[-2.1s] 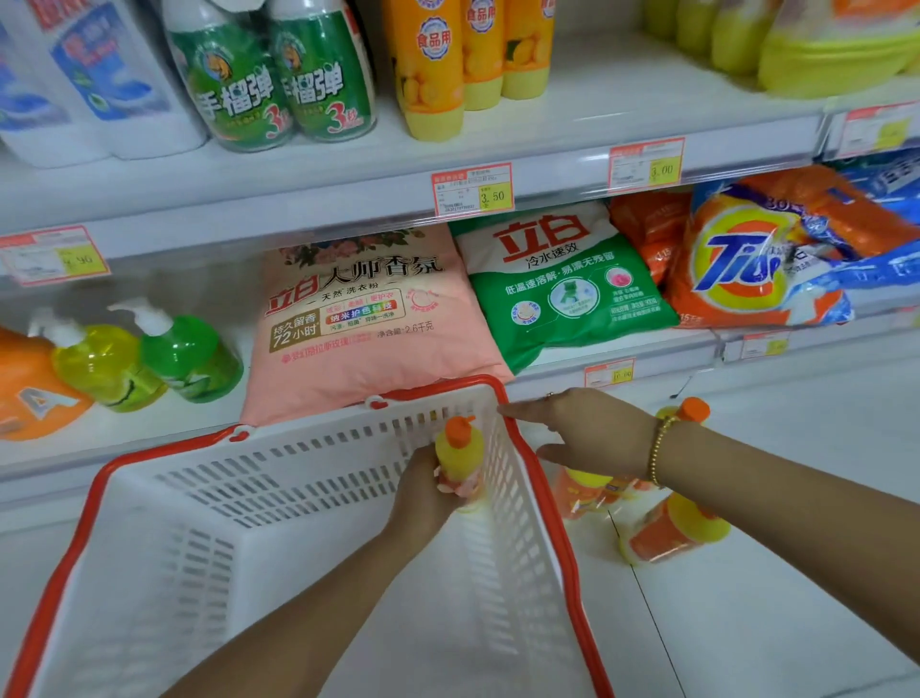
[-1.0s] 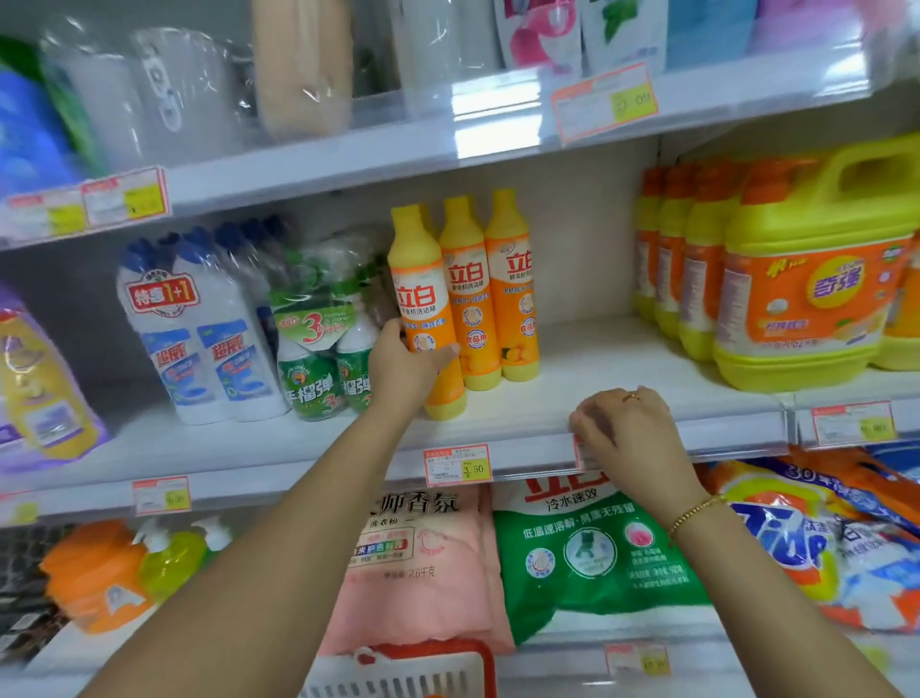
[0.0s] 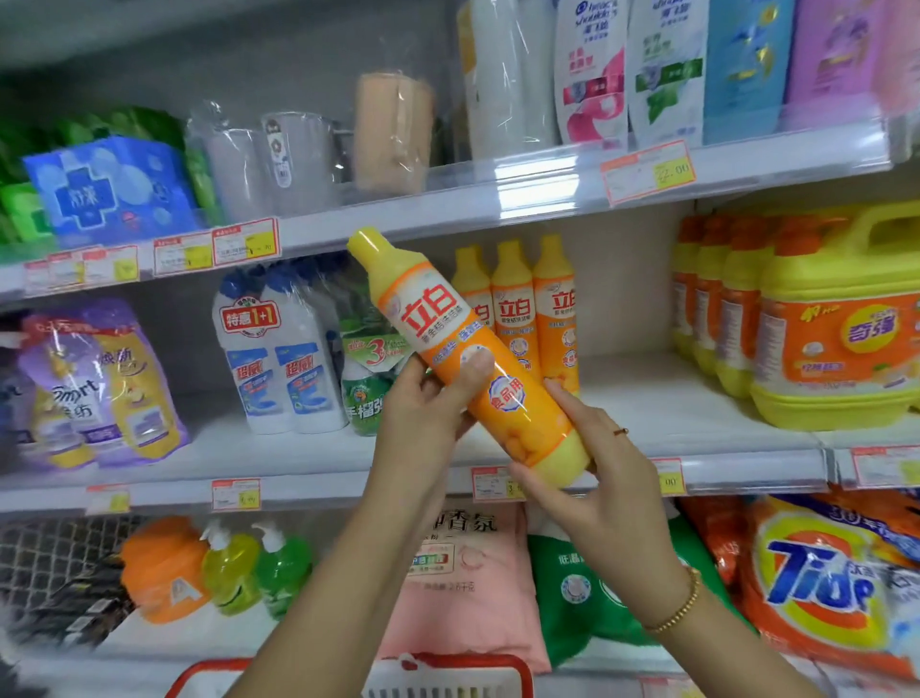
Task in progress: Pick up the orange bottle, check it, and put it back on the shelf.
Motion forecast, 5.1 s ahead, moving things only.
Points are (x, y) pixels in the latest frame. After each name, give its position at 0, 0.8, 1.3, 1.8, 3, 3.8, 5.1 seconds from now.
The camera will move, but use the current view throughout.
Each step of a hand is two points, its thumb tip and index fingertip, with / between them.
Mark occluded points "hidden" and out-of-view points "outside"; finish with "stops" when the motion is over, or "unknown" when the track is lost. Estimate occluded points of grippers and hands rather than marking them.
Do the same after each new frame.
orange bottle with yellow cap: (471, 360) (491, 411) (542, 449) (556, 543) outside stops
orange bottle with orange cap: outside outside outside outside outside outside (647, 299)
left hand: (492, 363)/(477, 335) (472, 366)/(477, 360) (479, 404)/(491, 422) (526, 427)/(533, 408) outside outside (676, 356)/(653, 331)
right hand: (512, 466)/(539, 384) (487, 506)/(485, 439) (563, 402)/(481, 432) (602, 672)/(556, 574) outside outside/(782, 619) (747, 412)/(752, 435)

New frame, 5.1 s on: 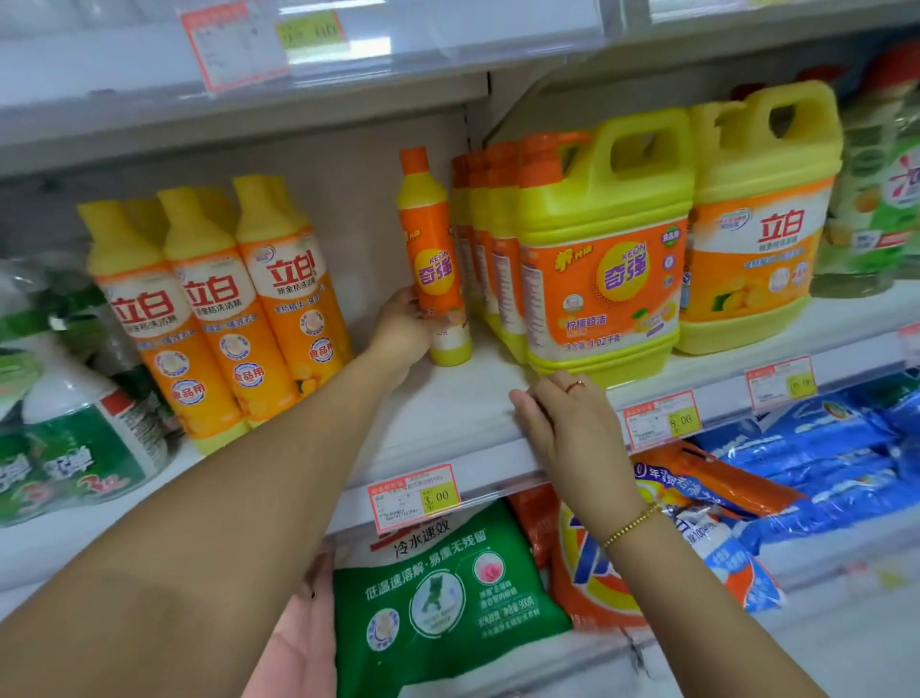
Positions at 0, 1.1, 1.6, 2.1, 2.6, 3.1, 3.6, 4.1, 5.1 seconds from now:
orange bottle with orange cap: hidden outside outside (318, 284) (377, 298) (378, 282) (384, 269) (385, 264) (381, 304)
orange bottle with orange cap: hidden outside (701, 311) (462, 286) (452, 289) (457, 286) (451, 270) (433, 262) (430, 343)
left hand: (461, 325)/(437, 297) outside (162, 601)/(27, 501) (337, 233)/(311, 198) (394, 304)/(378, 271) (408, 347)/(392, 343) (409, 325)/(389, 328) (413, 330)/(399, 333) outside
right hand: (518, 388)/(531, 413) outside (720, 429)/(634, 224) (423, 279)/(457, 227) (426, 338)/(468, 265) (451, 392)/(483, 361) (450, 365)/(481, 353) (447, 351)/(476, 345) outside

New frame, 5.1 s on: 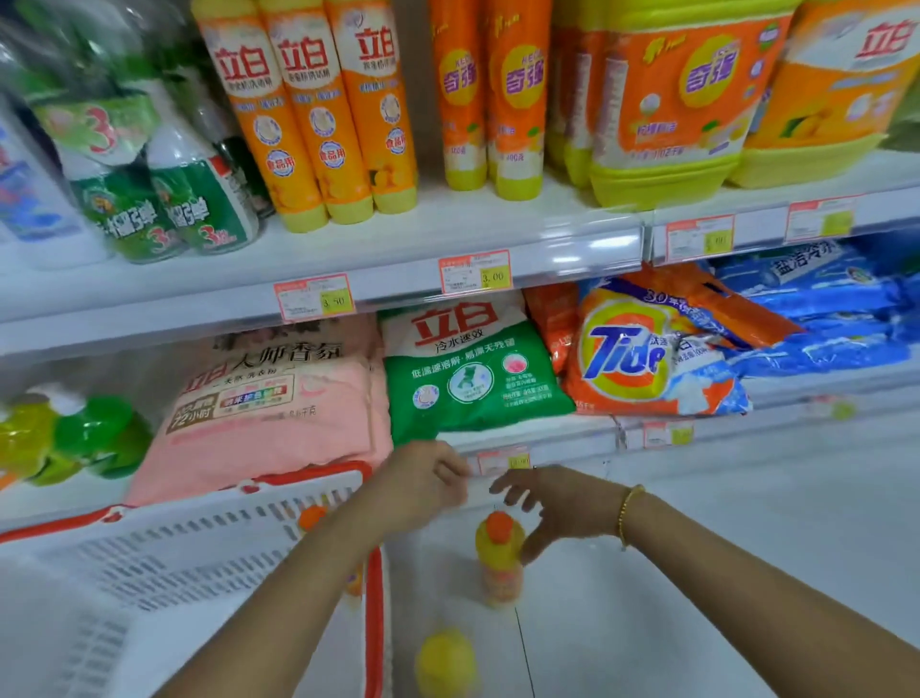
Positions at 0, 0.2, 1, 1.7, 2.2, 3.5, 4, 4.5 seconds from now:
orange bottle with yellow cap: (262, 108) (262, 108) (262, 108) (262, 108) (262, 108) (171, 15) (5, 41) outside
orange bottle with orange cap: (500, 556) (498, 559) outside (468, 79) (466, 78) (467, 88) stops
left hand: (459, 497)/(467, 488) (474, 600)/(474, 587) (513, 118)/(467, 44) (491, 120)/(466, 105) (487, 115)/(454, 100) (252, 132)/(149, 17) (49, 37)/(72, 24) outside/(44, 8)
right hand: (518, 561)/(490, 492) (504, 585)/(492, 527) (542, 6)/outside (530, 192)/(533, 228) (532, 195)/(531, 227) (315, 222)/(315, 117) (226, 256)/(235, 115) (214, 146)/(183, 181)

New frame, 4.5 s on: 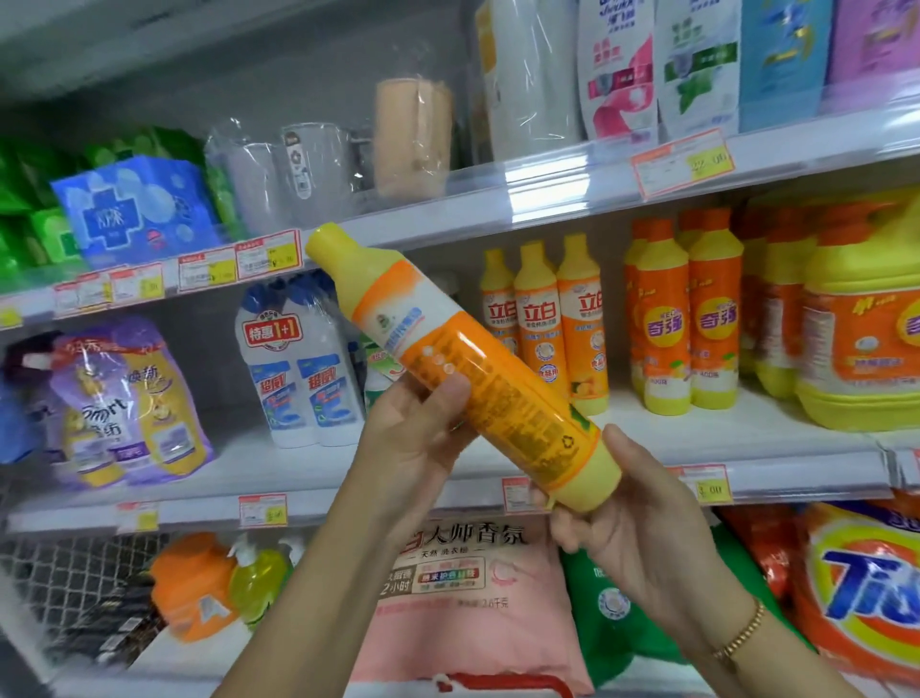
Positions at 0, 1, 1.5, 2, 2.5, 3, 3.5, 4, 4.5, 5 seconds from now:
orange bottle with yellow cap: (467, 371) (602, 466) outside outside outside stops
orange bottle with yellow cap: (540, 319) (540, 319) (540, 319) (540, 319) (540, 319) (540, 319) (545, 346) (521, 379) (516, 361) (474, 406)
left hand: (476, 376)/(479, 345) (498, 384)/(520, 395) outside/(741, 611) outside outside (552, 359)/(517, 347) (576, 380)/(541, 332) (582, 434)/(527, 366) (503, 382)/(510, 363) (508, 400)/(493, 387)
right hand: (609, 443)/(535, 439) (681, 456)/(553, 527) outside/(765, 692) outside outside (627, 419)/(646, 446) (630, 426)/(635, 441) (578, 491)/(604, 404) (590, 457)/(604, 382) (502, 517)/(514, 415)

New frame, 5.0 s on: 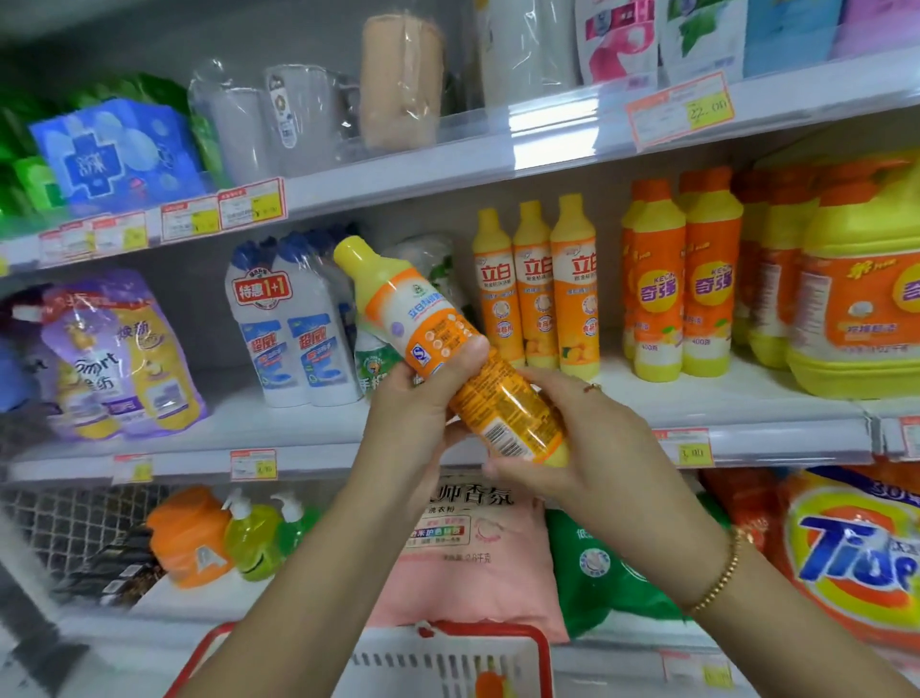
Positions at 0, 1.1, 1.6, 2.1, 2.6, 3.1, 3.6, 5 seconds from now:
orange bottle with yellow cap: (453, 357) (589, 504) outside outside hidden hidden hidden hidden
orange bottle with yellow cap: (576, 288) (576, 288) (576, 288) (576, 288) (576, 288) (573, 285) (628, 339) (499, 361)
left hand: (486, 350)/(475, 340) (576, 394)/(587, 386) outside/(633, 685) outside (593, 436)/(571, 482) (600, 300)/(567, 292) (628, 377)/(616, 322) (481, 351)/(482, 329)
right hand: (475, 464)/(494, 367) (656, 617)/(601, 566) outside outside (638, 403)/(660, 435) (621, 382)/(642, 411) (616, 392)/(634, 411) (603, 388)/(529, 422)

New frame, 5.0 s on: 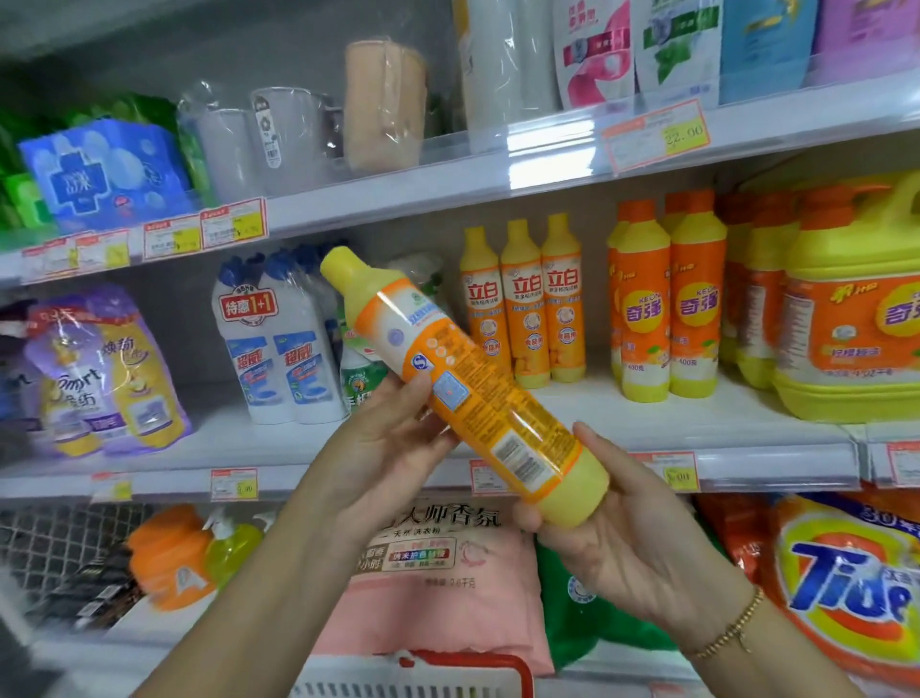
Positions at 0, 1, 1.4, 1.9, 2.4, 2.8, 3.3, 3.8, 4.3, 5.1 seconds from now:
orange bottle with yellow cap: (467, 389) (606, 565) (775, 577) outside outside outside hidden hidden hidden hidden
orange bottle with yellow cap: (484, 299) (484, 299) (484, 299) (484, 299) (484, 299) (484, 299) (485, 306) (485, 319) (478, 341) (439, 370)
left hand: (448, 378)/(456, 353) (502, 431)/(518, 455) (734, 500)/(709, 449) outside/(744, 695) outside (685, 604)/(667, 621) (513, 327)/(500, 310) (510, 336)/(480, 301) (518, 378)/(470, 308) (420, 362)/(453, 353)
right hand: (574, 417)/(502, 449) (602, 520)/(527, 544) (791, 663)/(715, 593) (758, 659)/(752, 673) outside (674, 597)/(706, 617) (599, 403)/(615, 430) (596, 400)/(613, 430) (569, 413)/(588, 380) (515, 437)/(465, 453)

